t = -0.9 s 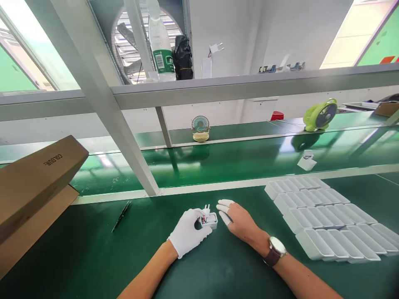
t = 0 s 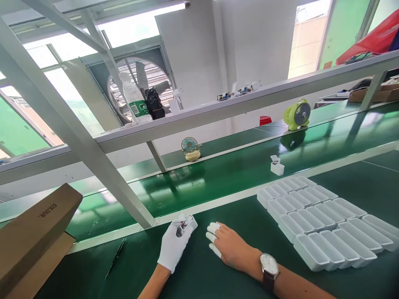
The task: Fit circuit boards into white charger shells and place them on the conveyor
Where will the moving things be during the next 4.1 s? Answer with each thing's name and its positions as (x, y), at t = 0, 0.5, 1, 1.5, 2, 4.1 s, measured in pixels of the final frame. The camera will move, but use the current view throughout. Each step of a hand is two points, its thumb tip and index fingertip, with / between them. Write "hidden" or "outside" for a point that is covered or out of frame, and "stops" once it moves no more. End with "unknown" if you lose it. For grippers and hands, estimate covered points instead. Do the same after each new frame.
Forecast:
white charger shell with circuit board and plug: (188, 224) (168, 196) (149, 199) (149, 199) (149, 199) hidden
left hand: (189, 225)/(186, 225) (172, 198)/(170, 199) (192, 212)/(192, 211) (196, 219)/(199, 217) (198, 216)/(199, 213) (223, 214)/(218, 216)

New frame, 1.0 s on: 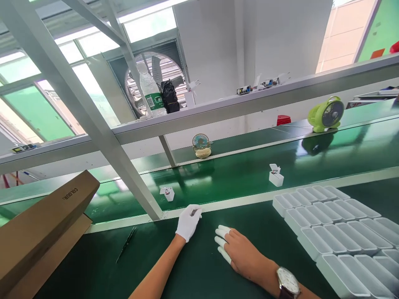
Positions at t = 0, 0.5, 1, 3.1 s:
left hand: (200, 210)/(201, 209) (204, 218)/(207, 216) (206, 215)/(207, 212) (235, 218)/(229, 219)

